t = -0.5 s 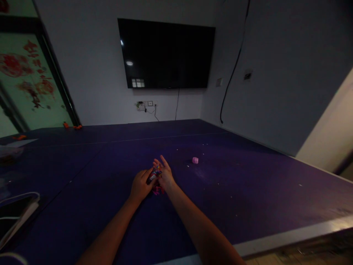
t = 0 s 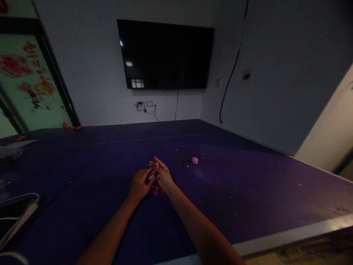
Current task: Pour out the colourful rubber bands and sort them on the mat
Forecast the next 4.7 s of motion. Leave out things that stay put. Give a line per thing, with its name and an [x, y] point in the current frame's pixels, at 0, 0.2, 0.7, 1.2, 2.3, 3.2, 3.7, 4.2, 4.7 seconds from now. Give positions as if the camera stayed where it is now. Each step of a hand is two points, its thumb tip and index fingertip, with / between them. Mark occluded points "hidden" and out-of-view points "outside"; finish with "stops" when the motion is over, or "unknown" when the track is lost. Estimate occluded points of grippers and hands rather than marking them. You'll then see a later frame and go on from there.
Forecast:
small clear plastic bottle: [151, 177] [150, 175] [142, 169] [144, 172] [148, 174] [150, 177] [140, 166] [138, 166] [146, 168]
left hand: [155, 178]/[153, 170] [154, 176]/[152, 169] [146, 169]/[142, 164] [148, 172]/[145, 165] [151, 175]/[149, 167] [152, 179]/[153, 169] [143, 168]/[139, 162] [141, 168]/[136, 162] [147, 172]/[145, 165]
right hand: [156, 163]/[155, 159] [159, 160]/[155, 159] [157, 161]/[152, 161] [149, 171]/[144, 164] [152, 166]/[152, 166] [155, 167]/[147, 165] [158, 167]/[159, 168] [145, 190]/[154, 180] [157, 178]/[152, 179]

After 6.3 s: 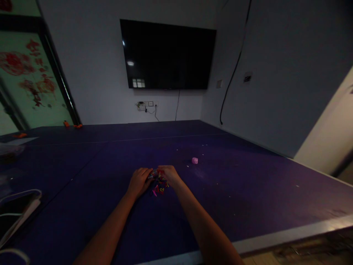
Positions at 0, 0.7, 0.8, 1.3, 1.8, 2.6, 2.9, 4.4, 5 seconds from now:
small clear plastic bottle: [152, 176] [149, 173] [148, 173] [148, 173] [152, 175] [150, 173] [149, 172] [129, 163] [133, 163]
bunch of colourful rubber bands: [160, 183] [158, 184] [158, 185] [158, 185] [159, 186] [160, 187] [158, 185] [155, 190] [155, 189]
left hand: [154, 178]/[154, 171] [152, 175]/[150, 167] [152, 175]/[150, 167] [152, 176]/[151, 167] [153, 178]/[154, 169] [155, 180]/[158, 171] [151, 175]/[151, 166] [134, 165]/[129, 161] [136, 164]/[132, 160]
right hand: [158, 168]/[156, 171] [157, 166]/[156, 160] [157, 167]/[154, 161] [156, 167]/[152, 162] [154, 171]/[154, 166] [154, 173]/[154, 168] [155, 168]/[155, 161] [154, 169]/[150, 168] [152, 182]/[148, 178]

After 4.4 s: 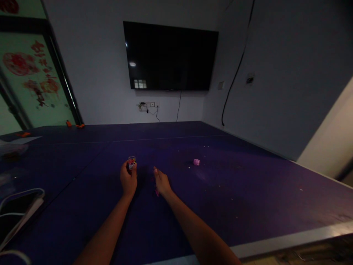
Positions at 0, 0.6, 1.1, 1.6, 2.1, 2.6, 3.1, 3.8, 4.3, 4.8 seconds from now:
small clear plastic bottle: [131, 163] [135, 163] [138, 164] [146, 168] [155, 175] [154, 175] [154, 175] [155, 176] [152, 174] [151, 173]
bunch of colourful rubber bands: [157, 191] [157, 190] [158, 183] [158, 177] [163, 165] [162, 164] [162, 164] [160, 169] [156, 168] [154, 169]
left hand: [136, 165]/[131, 161] [138, 165]/[134, 160] [141, 166]/[137, 161] [149, 171]/[146, 164] [157, 178]/[156, 171] [157, 177]/[156, 171] [157, 177]/[156, 170] [158, 178]/[158, 171] [154, 175]/[153, 170] [154, 174]/[153, 167]
right hand: [156, 169]/[151, 168] [153, 183]/[150, 178] [146, 185]/[148, 183] [159, 159]/[163, 167] [165, 151]/[167, 160] [164, 152]/[165, 158] [165, 154]/[163, 157] [166, 153]/[160, 160] [162, 153]/[153, 161] [156, 157]/[155, 154]

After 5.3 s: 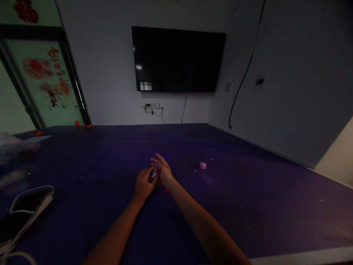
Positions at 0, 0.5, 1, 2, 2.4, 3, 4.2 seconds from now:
small clear plastic bottle: [154, 174] [153, 173] [150, 171] [151, 172] [135, 164] [138, 164] [141, 165]
bunch of colourful rubber bands: [161, 182] [163, 188] [163, 188] [163, 188] [163, 188] hidden hidden
left hand: [157, 175]/[155, 169] [158, 174]/[155, 168] [153, 171]/[150, 165] [154, 174]/[151, 165] [139, 166]/[133, 161] [141, 166]/[136, 161] [144, 168]/[139, 162]
right hand: [156, 163]/[155, 155] [153, 162]/[154, 156] [159, 153]/[153, 163] [158, 155]/[153, 167] [148, 170]/[146, 174] [153, 184]/[157, 175] [159, 189]/[156, 183]

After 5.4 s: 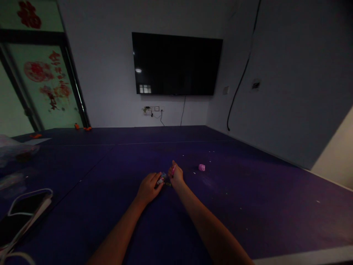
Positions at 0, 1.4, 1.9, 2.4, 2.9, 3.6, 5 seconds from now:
small clear plastic bottle: [161, 180] [163, 185] [161, 183] [159, 179] [159, 180] [159, 179] [147, 169]
bunch of colourful rubber bands: [172, 173] [169, 177] [166, 176] [163, 175] [162, 175] [164, 174] hidden
left hand: [162, 183]/[163, 174] [164, 187]/[166, 180] [162, 184]/[164, 179] [161, 181]/[161, 174] [160, 182]/[161, 173] [161, 182]/[161, 173] [149, 172]/[146, 165]

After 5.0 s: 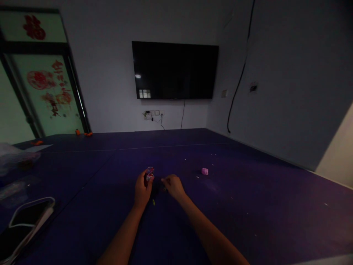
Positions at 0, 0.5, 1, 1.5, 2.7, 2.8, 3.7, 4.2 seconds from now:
small clear plastic bottle: [149, 174] [144, 173] [151, 176] [162, 184] [155, 184] [152, 181] [149, 177] [149, 175]
bunch of colourful rubber bands: hidden hidden hidden [169, 178] [166, 201] [166, 201] hidden hidden
left hand: [152, 178]/[148, 171] [146, 176]/[142, 169] [153, 179]/[150, 172] [163, 188]/[163, 179] [158, 186]/[155, 178] [156, 184]/[151, 176] [152, 179]/[148, 173] [151, 178]/[147, 172]
right hand: [161, 182]/[162, 184] [152, 208]/[152, 192] [162, 196]/[154, 198] [166, 176]/[167, 174] [170, 169]/[166, 164] [169, 173]/[166, 167] [162, 198]/[157, 200] [155, 198]/[155, 195]

